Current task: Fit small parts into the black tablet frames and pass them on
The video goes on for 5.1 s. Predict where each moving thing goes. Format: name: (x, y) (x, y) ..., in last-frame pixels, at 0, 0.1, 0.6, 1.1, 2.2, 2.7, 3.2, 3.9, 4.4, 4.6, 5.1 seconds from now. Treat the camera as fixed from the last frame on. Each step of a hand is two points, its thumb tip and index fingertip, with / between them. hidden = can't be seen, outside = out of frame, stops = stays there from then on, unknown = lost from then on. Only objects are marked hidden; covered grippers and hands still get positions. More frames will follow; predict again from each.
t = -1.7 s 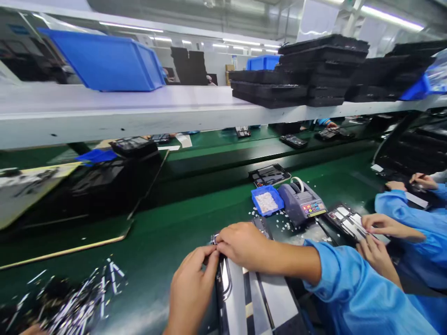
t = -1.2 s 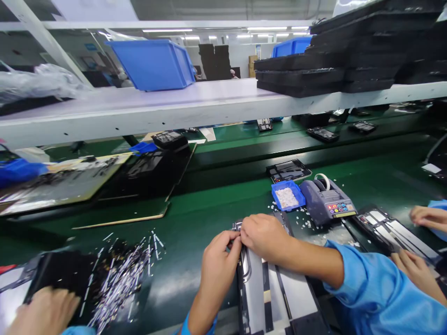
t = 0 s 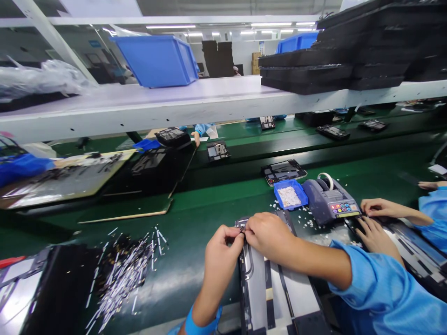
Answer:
small piece of tape: hidden hidden hidden hidden hidden hidden (348, 218) (272, 215) hidden hidden hidden
left hand: (241, 235)/(240, 238) (242, 236)/(242, 239) (243, 233)/(238, 237) (228, 233)/(234, 230) (231, 222)/(240, 219) (247, 217)/(241, 219) (237, 213)/(233, 215) (244, 213)/(242, 218) (241, 236)/(242, 242) (241, 235)/(243, 242) (237, 234)/(239, 240)
right hand: (248, 229)/(249, 233) (250, 230)/(250, 233) (273, 206)/(272, 211) (245, 219)/(254, 228) (257, 235)/(245, 233) unknown

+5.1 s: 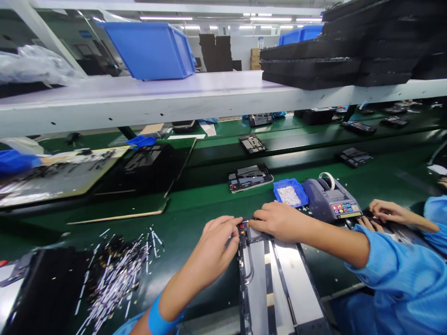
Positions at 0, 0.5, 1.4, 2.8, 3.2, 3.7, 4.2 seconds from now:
black tablet frame with silver panels: (276, 282) (276, 282) (276, 282) (276, 282) (276, 282) (246, 283) (165, 276)
black tablet frame with silver panels: (250, 178) (250, 178) (250, 178) (250, 178) (250, 178) (250, 178) (214, 182)
left hand: (237, 236)/(239, 242) (240, 236)/(242, 244) (244, 222)/(245, 228) (245, 220)/(244, 215) (236, 227)/(233, 214) (219, 286)/(205, 253) outside/(12, 283)
right hand: (261, 228)/(253, 226) (261, 228)/(254, 225) (261, 227)/(254, 225) (262, 227)/(254, 224) (271, 215)/(261, 211) (264, 195)/(261, 196) (231, 180)/(234, 182)

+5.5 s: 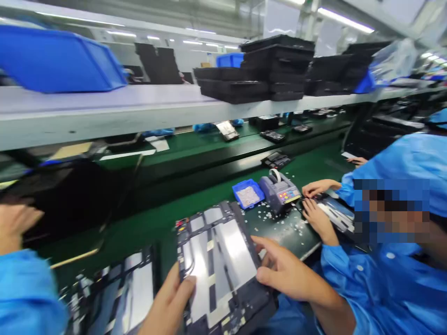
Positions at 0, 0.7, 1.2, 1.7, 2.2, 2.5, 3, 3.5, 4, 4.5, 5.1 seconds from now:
black tablet frame with silver panels: (220, 268) (224, 280) stops
left hand: (194, 273)/(197, 258) (180, 263)/(182, 242) (180, 235)/(189, 234) (182, 244)/(183, 242) (185, 240)/(182, 237) (187, 244)/(187, 237) (187, 237)/(182, 230) (186, 236)/(178, 229) (186, 243)/(188, 232) (185, 237)/(175, 224) (172, 245)/(182, 235)
right hand: (253, 278)/(247, 240) (259, 249)/(250, 230) (213, 225)/(202, 223) (194, 228)/(189, 233) (194, 234)/(193, 238) (196, 237)/(193, 243) (233, 201)/(234, 205) (197, 231)/(198, 235) (198, 236)/(200, 239) (242, 195)/(244, 198) (196, 223)/(193, 221)

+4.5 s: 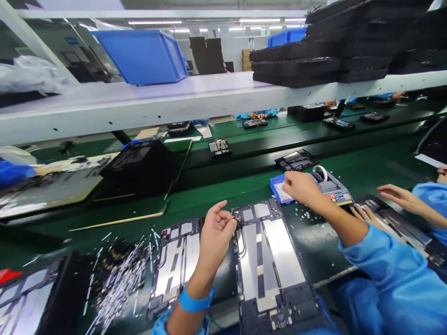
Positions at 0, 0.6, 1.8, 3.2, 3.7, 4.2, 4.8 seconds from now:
left hand: (235, 218)/(225, 204) (222, 222)/(230, 215) (221, 222)/(233, 213) (236, 214)/(237, 215) (237, 214)/(234, 213) (235, 215)/(234, 214) (240, 203)/(234, 214)
right hand: (285, 188)/(286, 191) (242, 207)/(239, 205) (246, 213)/(244, 215) (255, 211)/(244, 213) (251, 214)/(241, 215) (252, 213)/(242, 213) (364, 213)/(351, 220)

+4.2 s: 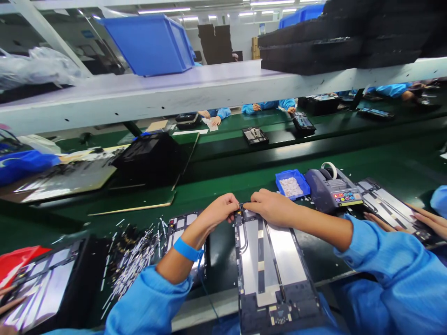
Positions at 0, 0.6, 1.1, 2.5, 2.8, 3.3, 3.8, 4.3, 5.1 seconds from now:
small piece of tape: hidden hidden (345, 206) hidden hidden hidden (245, 207) stops
left hand: (238, 209)/(237, 208) (244, 198)/(237, 208) (232, 197)/(228, 198) (233, 220)/(238, 224) (234, 208)/(235, 212) (240, 205)/(240, 210) (240, 205)/(241, 210) (242, 207)/(238, 202) (242, 209)/(241, 203)
right hand: (255, 208)/(246, 207) (376, 215)/(360, 221) (345, 205)/(337, 212) (254, 207)/(249, 207) stops

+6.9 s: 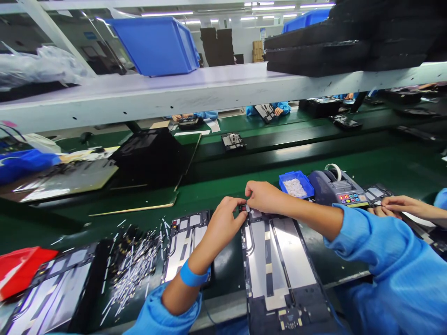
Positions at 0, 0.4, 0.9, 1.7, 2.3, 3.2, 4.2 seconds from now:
small piece of tape: (248, 207) (248, 209) hidden hidden (249, 195) hidden hidden
left hand: (243, 213)/(246, 204) (243, 213)/(246, 205) (243, 213)/(246, 205) (244, 213)/(248, 205) (241, 208)/(242, 199) (236, 210)/(237, 214) (246, 206)/(246, 210)
right hand: (253, 203)/(247, 198) (252, 208)/(253, 209) (250, 210)/(248, 210) (251, 205)/(252, 210) (254, 192)/(254, 199) (260, 201)/(254, 202) (259, 208)/(254, 208)

